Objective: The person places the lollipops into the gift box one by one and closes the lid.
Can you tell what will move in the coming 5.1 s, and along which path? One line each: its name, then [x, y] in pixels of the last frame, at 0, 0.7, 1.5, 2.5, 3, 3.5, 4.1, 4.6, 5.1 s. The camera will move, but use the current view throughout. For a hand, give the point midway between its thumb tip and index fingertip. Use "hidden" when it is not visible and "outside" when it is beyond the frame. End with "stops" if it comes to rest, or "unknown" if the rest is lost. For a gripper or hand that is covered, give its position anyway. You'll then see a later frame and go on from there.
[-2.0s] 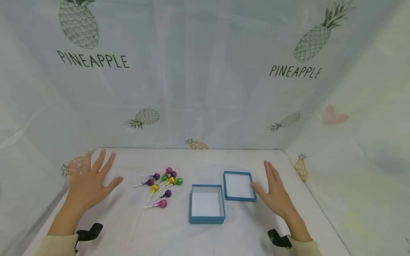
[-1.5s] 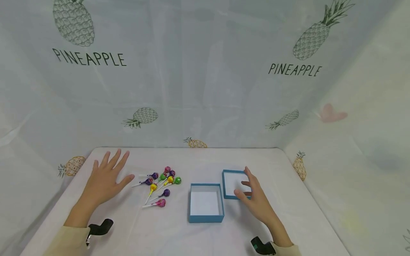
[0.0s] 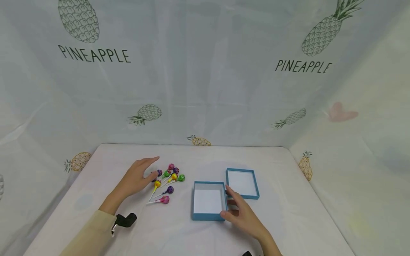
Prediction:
purple lollipop: [159, 173] [159, 173] [158, 172] [159, 164] [175, 163] [196, 170] [212, 179] [215, 186] [217, 190]
left hand: [156, 167] [158, 168] [158, 173] [160, 167] [177, 166] [199, 175] [217, 184] [220, 190] [221, 193]

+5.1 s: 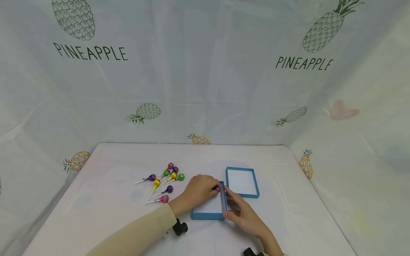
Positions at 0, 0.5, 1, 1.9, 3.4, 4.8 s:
left hand: [220, 192] [219, 194] [218, 194] [221, 191] [169, 161] [175, 161]

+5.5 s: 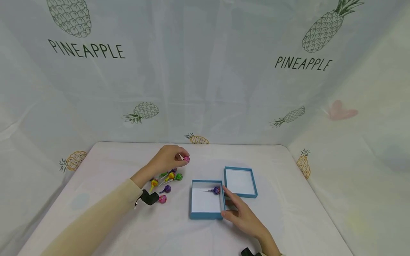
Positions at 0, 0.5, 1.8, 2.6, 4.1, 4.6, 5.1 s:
pink lollipop: [186, 159] [199, 168] [215, 189] [217, 194] stops
left hand: [188, 163] [201, 172] [218, 193] [220, 197] [220, 200] [213, 190] [186, 167]

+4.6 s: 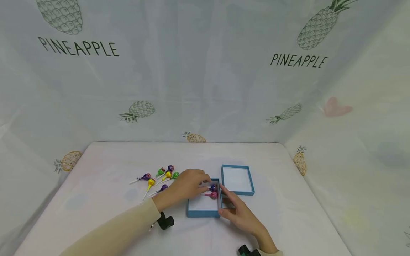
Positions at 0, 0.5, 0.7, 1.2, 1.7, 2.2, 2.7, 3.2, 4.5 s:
purple lollipop: [170, 168] [170, 168] [170, 168] [170, 168] [171, 168] [171, 167] [176, 162] [188, 163] [212, 187]
left hand: [211, 189] [182, 166] [176, 164] [170, 166] [172, 170] [173, 169] [177, 165] [190, 167] [216, 191]

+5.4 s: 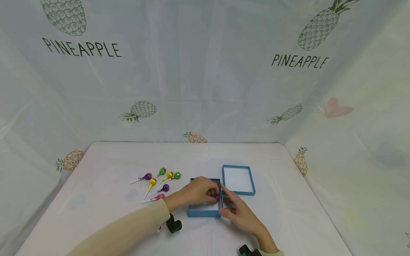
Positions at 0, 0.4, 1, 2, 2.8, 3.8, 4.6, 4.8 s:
green and red lollipop: [162, 171] [162, 171] [162, 171] [162, 171] [162, 171] [162, 170] [166, 163] [169, 161]
left hand: [218, 202] [218, 203] [218, 205] [207, 185] [173, 164] [163, 173] [167, 165] [170, 165]

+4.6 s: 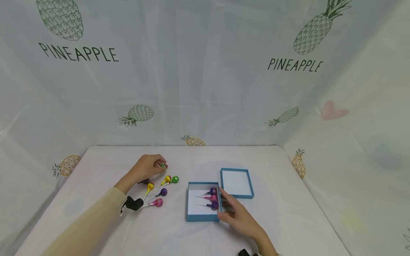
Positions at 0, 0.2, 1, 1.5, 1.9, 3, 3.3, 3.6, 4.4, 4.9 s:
green and red lollipop: [163, 166] [166, 164] [186, 167] [200, 179] [209, 189] [214, 204] [214, 206] [214, 208] stops
left hand: [165, 169] [168, 168] [187, 172] [202, 184] [211, 194] [217, 209] [217, 211] stops

